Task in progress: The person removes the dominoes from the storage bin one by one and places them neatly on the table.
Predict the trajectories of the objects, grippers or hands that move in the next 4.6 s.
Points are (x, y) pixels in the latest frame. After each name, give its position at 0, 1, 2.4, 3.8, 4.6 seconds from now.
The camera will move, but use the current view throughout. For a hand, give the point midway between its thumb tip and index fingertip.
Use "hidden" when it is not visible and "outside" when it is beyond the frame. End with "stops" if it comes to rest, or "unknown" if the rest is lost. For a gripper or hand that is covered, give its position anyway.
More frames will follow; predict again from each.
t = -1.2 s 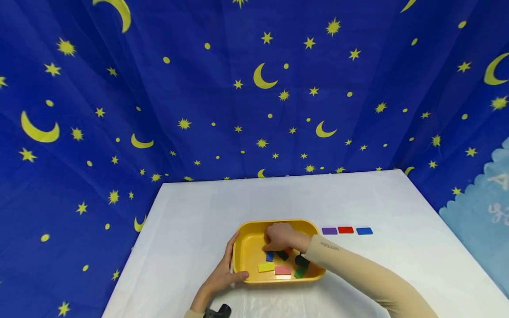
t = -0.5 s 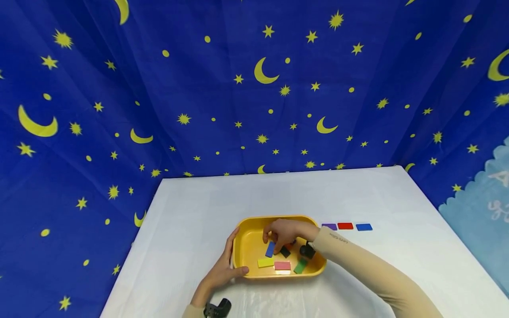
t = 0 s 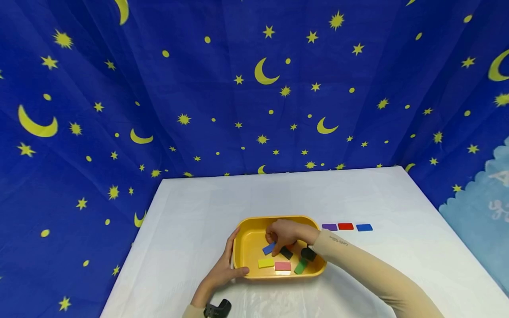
blue domino: (269, 249) (272, 247) (347, 201) (381, 223) (380, 224)
right hand: (270, 250) (276, 248) (351, 203) (385, 223) (386, 225)

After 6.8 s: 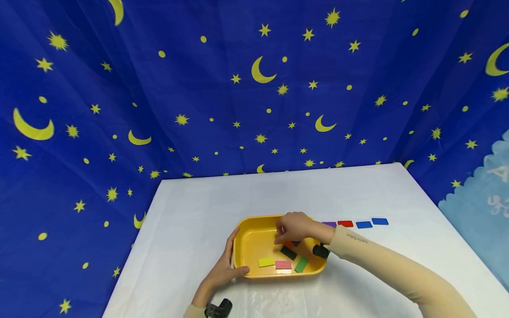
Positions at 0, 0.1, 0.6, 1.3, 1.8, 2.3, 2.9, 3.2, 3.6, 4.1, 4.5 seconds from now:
yellow domino: (266, 261) (266, 261) (266, 262) (265, 253) (264, 251) (263, 251) (263, 244) (267, 235) (297, 204) (363, 194) (394, 210)
right hand: (278, 240) (276, 246) (270, 258) (268, 250) (268, 252) (268, 252) (266, 242) (272, 232) (301, 205) (368, 194) (400, 210)

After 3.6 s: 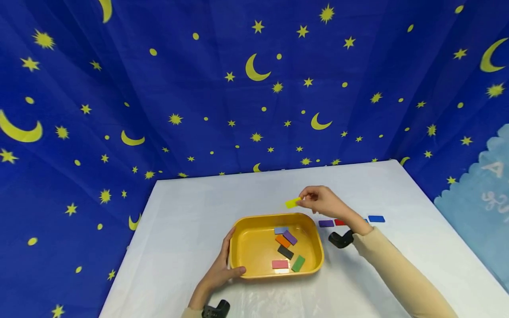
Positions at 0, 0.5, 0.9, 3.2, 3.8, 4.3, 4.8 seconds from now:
yellow domino: (293, 203) (360, 192) (390, 208) (393, 218) stops
right hand: (297, 204) (364, 192) (397, 207) (377, 205) (299, 218) (285, 234) (286, 235)

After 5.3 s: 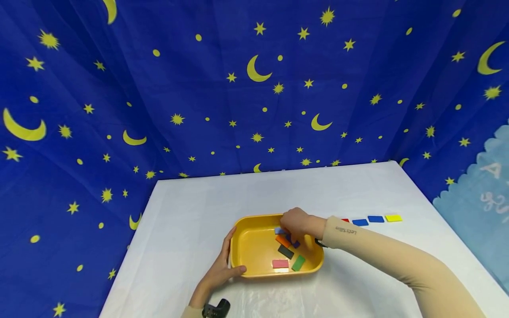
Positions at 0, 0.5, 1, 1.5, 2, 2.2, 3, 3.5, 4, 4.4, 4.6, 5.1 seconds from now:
purple domino: (294, 242) (292, 247) (290, 251) (288, 254) (286, 253) (285, 251) (302, 208) (327, 217) (327, 238) stops
right hand: (290, 238) (288, 242) (286, 247) (287, 250) (286, 246) (286, 244) (306, 209) (333, 219) (333, 238) stops

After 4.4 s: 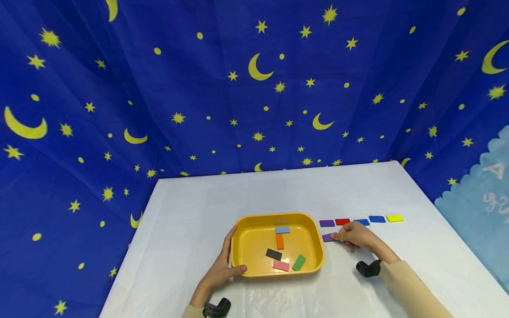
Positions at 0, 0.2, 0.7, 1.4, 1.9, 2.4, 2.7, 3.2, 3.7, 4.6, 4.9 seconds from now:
black domino: (274, 254) (274, 254) (274, 254) (274, 254) (274, 254) (274, 253) (269, 252) (267, 250) stops
right hand: (335, 240) (336, 240) (336, 240) (324, 222) (283, 230) (271, 249) (268, 249) (263, 243) (265, 247) stops

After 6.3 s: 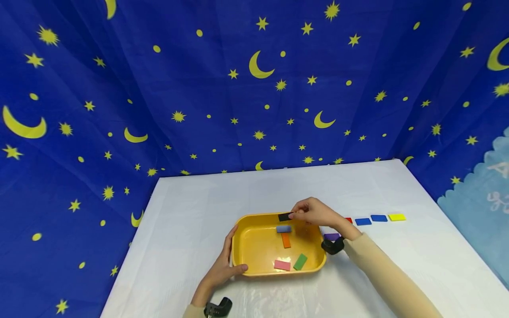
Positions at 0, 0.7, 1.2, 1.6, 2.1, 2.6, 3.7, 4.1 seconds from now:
black domino: (285, 216) (338, 214) (350, 232) (351, 234) (350, 235) (350, 236) hidden hidden
right hand: (289, 219) (342, 217) (357, 234) (357, 238) (357, 238) (358, 236) (298, 217) (288, 225)

